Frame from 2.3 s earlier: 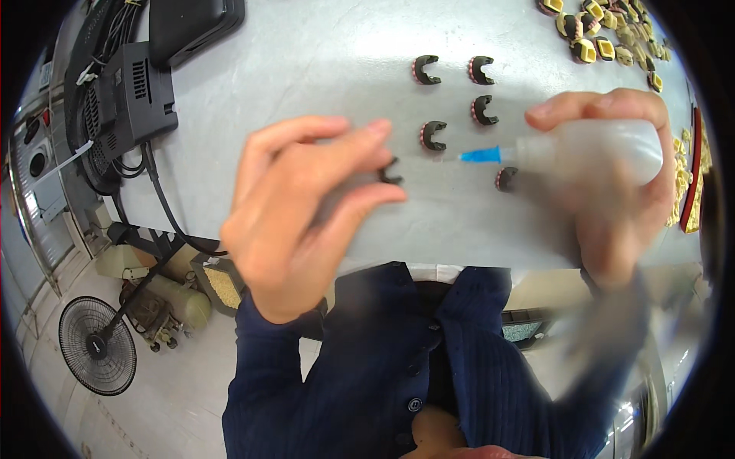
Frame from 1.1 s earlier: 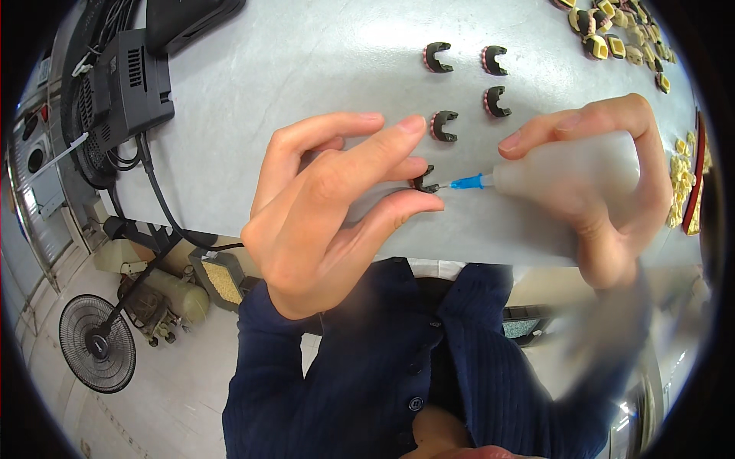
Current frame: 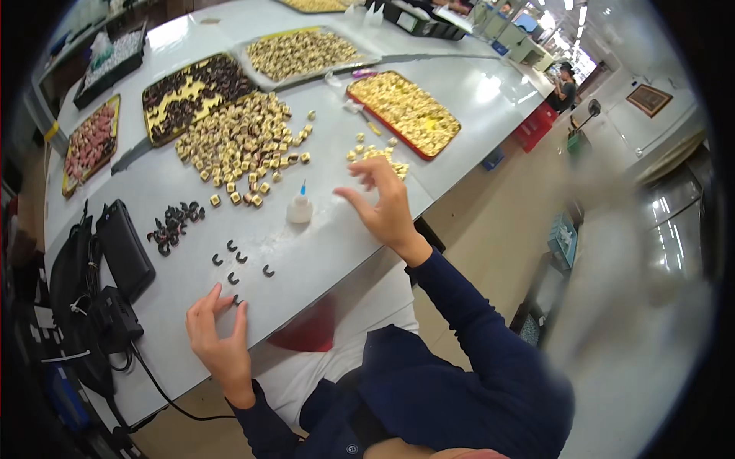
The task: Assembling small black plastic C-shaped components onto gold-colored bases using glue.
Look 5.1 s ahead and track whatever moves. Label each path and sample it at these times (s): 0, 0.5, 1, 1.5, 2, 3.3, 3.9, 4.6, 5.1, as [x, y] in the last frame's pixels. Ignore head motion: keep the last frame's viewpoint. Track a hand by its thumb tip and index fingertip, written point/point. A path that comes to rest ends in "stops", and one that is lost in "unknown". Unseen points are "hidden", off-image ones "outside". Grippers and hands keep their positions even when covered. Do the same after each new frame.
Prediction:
black C-shaped piece: [237, 301] [230, 301] [281, 289] [353, 271] [367, 277] [380, 287] [374, 297] [369, 300] [366, 303]
small gold base: hidden hidden [386, 182] [384, 261] [377, 276] [386, 283] [380, 293] [377, 310] [371, 297]
left hand: [240, 310]/[219, 286] [231, 304]/[209, 287] [281, 298]/[253, 289] [356, 285]/[329, 257] [370, 291]/[345, 261] [378, 296]/[350, 292] [364, 301]/[354, 284] [351, 310]/[352, 297] [350, 306]/[344, 281]
right hand: [337, 197]/[348, 174] [370, 180]/[377, 171] [383, 189]/[384, 179] [383, 265]/[392, 252] [379, 281]/[381, 272] [388, 287]/[369, 267] [374, 300]/[369, 291] [365, 309]/[361, 304] [361, 294]/[356, 297]

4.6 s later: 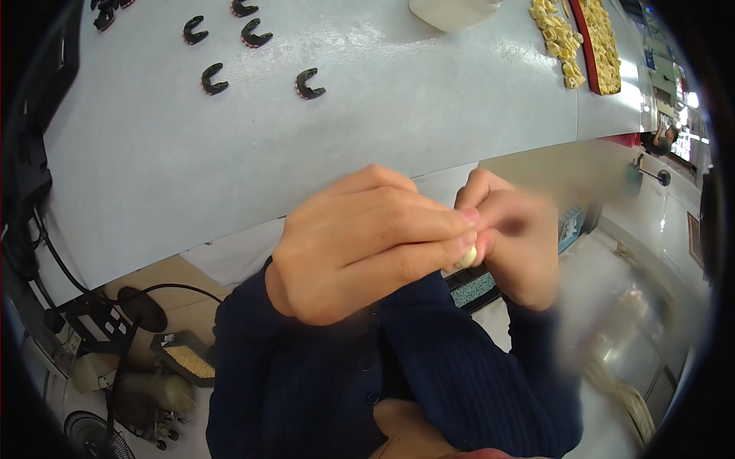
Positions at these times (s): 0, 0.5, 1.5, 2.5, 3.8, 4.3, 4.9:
black C-shaped piece: [467, 237] [464, 243] [429, 237] [429, 40] stops
black C-shaped piece: [308, 84] [308, 84] [308, 84] [308, 84] [338, 141] [349, 172] hidden
small gold base: [466, 256] [480, 243] [445, 231] [440, 38] stops
small gold base: hidden hidden hidden hidden [373, 131] [366, 171] [550, 84]
left hand: [434, 242]/[463, 235] [452, 254]/[480, 209] [460, 253]/[467, 210] [309, 121]/[286, 22] [322, 162]/[209, 76] [341, 197]/[218, 143] [213, 106]/[187, 72]
right hand: [454, 249]/[453, 237] [482, 242]/[468, 239] [470, 294]/[485, 186] [535, 73]/[552, 53] [386, 137]/[387, 109] [381, 177]/[366, 109] [563, 99]/[536, 60]

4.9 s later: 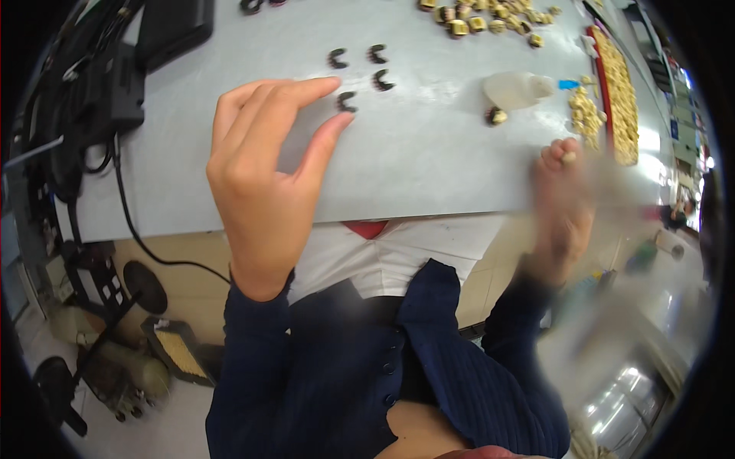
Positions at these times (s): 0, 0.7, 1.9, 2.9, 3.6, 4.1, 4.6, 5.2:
black C-shaped piece: [346, 102] [350, 120] [465, 203] hidden hidden hidden hidden hidden
black C-shaped piece: [382, 80] [382, 80] [382, 80] [382, 80] [382, 80] [380, 83] [400, 102] [475, 219]
small gold base: hidden [572, 102] [478, 199] hidden hidden hidden hidden hidden
small gold base: hidden hidden hidden hidden hidden hidden [580, 156] [479, 215]
left hand: [333, 122]/[328, 89] [334, 135]/[337, 83] [459, 218]/[456, 167] [461, 239]/[488, 213] [367, 108]/[374, 66] [372, 104]/[373, 67] [389, 115]/[393, 71] [451, 232]/[492, 189]
right hand: [576, 169]/[561, 137] [570, 107]/[581, 98] [476, 205]/[478, 174] [472, 255]/[483, 185] [562, 114]/[574, 96] [575, 86]/[578, 67] [583, 169]/[593, 140] [488, 217]/[473, 166]

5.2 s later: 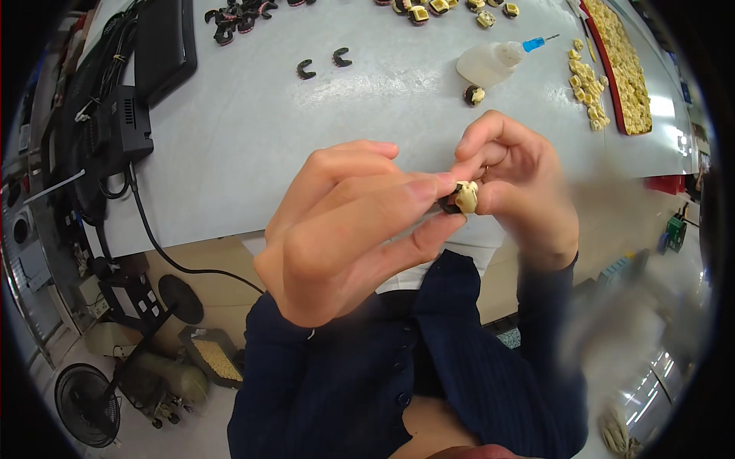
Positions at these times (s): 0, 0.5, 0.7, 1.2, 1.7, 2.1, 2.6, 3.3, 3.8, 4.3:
black C-shaped piece: [305, 70] [305, 70] [305, 70] [305, 70] [305, 70] [328, 67] [343, 85] [481, 171] [446, 185] [457, 200]
small gold base: [466, 196] [474, 198] [468, 197] [476, 190] [477, 36] stops
small gold base: hidden hidden hidden hidden hidden hidden [569, 90] [563, 143] [470, 179] [475, 194]
left hand: [435, 216]/[437, 163] [458, 210]/[469, 162] [451, 208]/[466, 170] [450, 187]/[470, 161] [296, 106]/[289, 65] [306, 90]/[297, 40] [315, 104]/[307, 42] [424, 163]/[430, 94] [443, 186]/[448, 128] [458, 205]/[467, 160]
right hand: [468, 197]/[450, 147] [468, 199]/[446, 151] [468, 201]/[451, 151] [482, 187]/[480, 137] [512, 81]/[518, 56] [578, 110]/[591, 97] [571, 103]/[581, 94] [566, 147]/[563, 121] [478, 183]/[473, 157] [482, 202]/[465, 162]

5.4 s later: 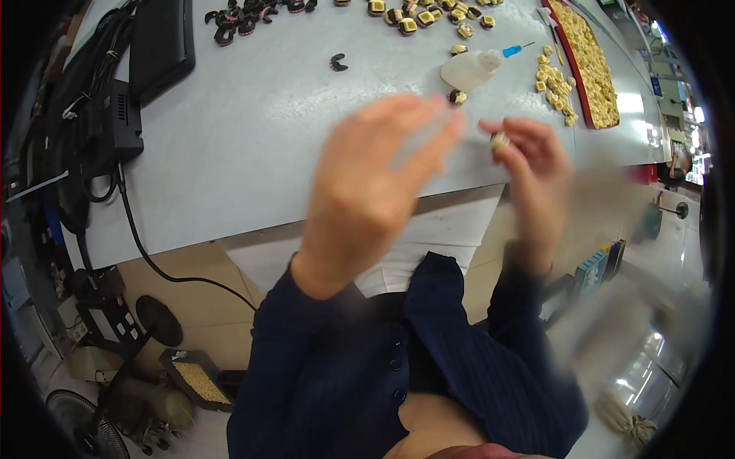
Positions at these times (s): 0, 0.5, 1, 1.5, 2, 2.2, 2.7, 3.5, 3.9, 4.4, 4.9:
black C-shaped piece: [338, 62] [333, 62] [337, 64] [421, 123] [425, 138] [438, 158] [488, 135] [410, 158] [400, 87] [395, 73] hidden
small gold base: hidden [537, 84] [533, 92] [469, 124] [439, 137] [452, 158] [496, 144] [424, 155] [406, 82] [407, 69] hidden
left hand: [418, 156]/[442, 117] [328, 76]/[328, 48] [342, 74]/[337, 42] [420, 133]/[419, 78] [426, 151]/[429, 98] [431, 162]/[441, 124] [443, 164]/[446, 129] [435, 168]/[429, 135] [414, 103]/[406, 68] [417, 80]/[402, 71] [403, 18]/[386, 4]
right hand: [489, 147]/[498, 110] [538, 86]/[546, 77] [533, 103]/[540, 86] [466, 143]/[478, 121] [443, 156]/[456, 131] [457, 162]/[452, 125] [507, 146]/[472, 106] [490, 158]/[467, 114] [526, 150]/[522, 126] [558, 210]/[558, 194] [526, 217]/[529, 210]

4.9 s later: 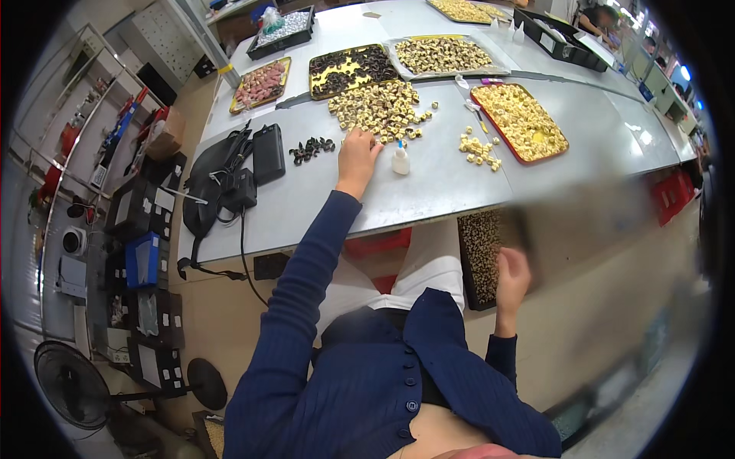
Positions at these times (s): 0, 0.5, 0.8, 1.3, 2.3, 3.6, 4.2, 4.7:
glue bottle with blue nozzle: [401, 161] [401, 161] [401, 161] [401, 161] [422, 157] stops
pile of gold and black assemblies: [377, 108] [377, 111] [377, 113] [387, 124] stops
left hand: [381, 147]/[372, 141] [399, 156]/[364, 120] [402, 151]/[371, 113] [380, 138]/[357, 106] [352, 186]/[354, 179] [330, 160]/[328, 151] [332, 163]/[328, 159] [334, 170]/[334, 162]
right hand: [500, 255]/[501, 249] [421, 152]/[424, 101] [414, 158]/[415, 102] [412, 138]/[417, 85] [421, 165]/[427, 149] [433, 151]/[432, 153] stops

